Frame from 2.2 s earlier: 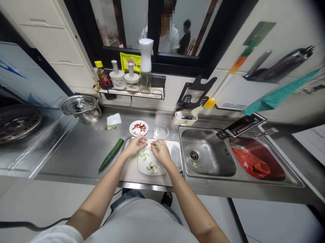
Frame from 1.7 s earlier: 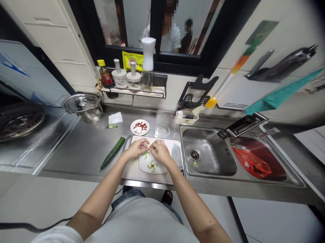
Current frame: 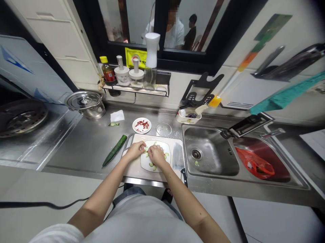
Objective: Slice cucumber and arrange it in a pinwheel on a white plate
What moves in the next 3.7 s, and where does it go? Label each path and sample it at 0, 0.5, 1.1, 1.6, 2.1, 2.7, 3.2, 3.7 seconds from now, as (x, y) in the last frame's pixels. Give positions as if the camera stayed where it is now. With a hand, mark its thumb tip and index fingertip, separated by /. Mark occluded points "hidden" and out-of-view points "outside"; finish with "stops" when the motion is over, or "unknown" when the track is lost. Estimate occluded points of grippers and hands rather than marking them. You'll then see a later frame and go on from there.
right hand: (149, 151)/(150, 152) (149, 150)/(149, 152) (149, 151)/(149, 152) (148, 150)/(149, 151) (149, 150)/(149, 151) (149, 149)/(148, 151) (166, 149)/(164, 149) (169, 167)/(169, 163)

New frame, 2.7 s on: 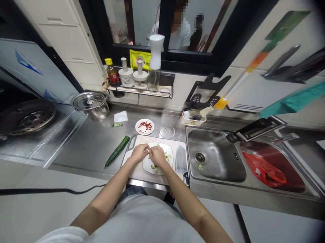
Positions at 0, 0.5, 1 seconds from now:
left hand: (146, 151)/(149, 149) (143, 148)/(144, 145) (143, 156)/(143, 152)
right hand: (151, 151)/(151, 153) (169, 151)/(167, 151) (171, 170)/(172, 166)

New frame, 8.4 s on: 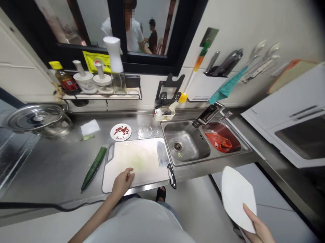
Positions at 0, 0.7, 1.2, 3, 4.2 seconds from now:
empty white square plate: (239, 198) (182, 148) (160, 142) (144, 130) (144, 130)
left hand: (133, 174)/(133, 170) (140, 160)/(139, 160) (150, 146)/(148, 145) (134, 137)/(133, 136) (103, 154)/(98, 150)
right hand: (234, 198)/(235, 189) (186, 156)/(185, 153) (168, 144)/(168, 142) (152, 134)/(155, 131) (164, 159)/(168, 157)

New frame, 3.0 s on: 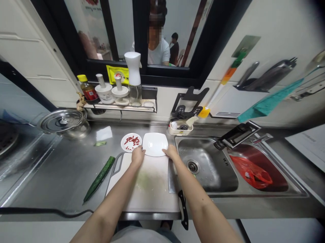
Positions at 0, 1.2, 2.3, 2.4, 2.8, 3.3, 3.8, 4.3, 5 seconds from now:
long green cucumber: (100, 178) (100, 172) (124, 182) (124, 183) stops
black-handled kitchen knife: (177, 190) (175, 186) (177, 189) (176, 189) (159, 183) (147, 181) (146, 181) (147, 186) (145, 181)
left hand: (144, 150)/(143, 148) (109, 164)/(105, 159) (133, 183)/(136, 173) (133, 183)/(136, 173) (136, 181)/(139, 173) stops
right hand: (163, 150)/(167, 146) (174, 184)/(179, 182) (176, 186)/(179, 187) (176, 185)/(177, 186) (160, 186)/(160, 185) (152, 188)/(151, 187) (151, 188)/(150, 187) (152, 194)/(151, 192) (151, 189)/(148, 187)

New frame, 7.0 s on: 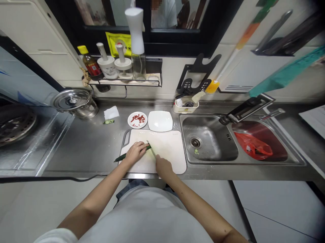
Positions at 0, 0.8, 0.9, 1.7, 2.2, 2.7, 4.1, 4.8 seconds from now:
black-handled kitchen knife: (153, 153) (150, 145) (151, 148) (149, 144) (152, 150) (155, 157) (168, 157) (169, 155)
thin round cucumber slice: hidden hidden hidden hidden hidden hidden (153, 150) (135, 135)
left hand: (145, 148)/(149, 145) (145, 148)/(149, 145) (146, 148)/(149, 145) (146, 148)/(149, 145) (146, 148)/(149, 145) (146, 148)/(149, 145) (154, 149)/(154, 148) (135, 133)/(134, 132)
right hand: (159, 160)/(157, 159) (154, 153)/(152, 152) (156, 155)/(154, 155) (153, 151)/(151, 149) (157, 158)/(155, 156) (161, 166)/(159, 163) (168, 158)/(166, 151) (176, 161)/(174, 153)

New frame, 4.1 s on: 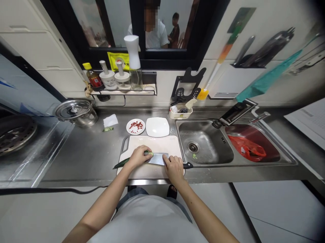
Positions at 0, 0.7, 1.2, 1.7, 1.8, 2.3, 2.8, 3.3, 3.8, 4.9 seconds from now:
black-handled kitchen knife: (166, 161) (167, 159) (167, 159) (167, 158) (166, 156) (157, 154) (151, 152) (151, 153) (153, 157) (149, 153)
thin round cucumber slice: (151, 154) (133, 140) stops
left hand: (152, 154)/(152, 153) (133, 139)/(133, 138) (131, 138)/(132, 137) unknown
right hand: (166, 162)/(163, 155) (173, 165)/(171, 157) (173, 164)/(171, 157) (172, 162)/(170, 157) (171, 161)/(169, 157) (159, 158)/(158, 159) (156, 159)/(156, 160) (156, 160)/(156, 161) (158, 164)/(157, 164) (154, 160)/(152, 160)

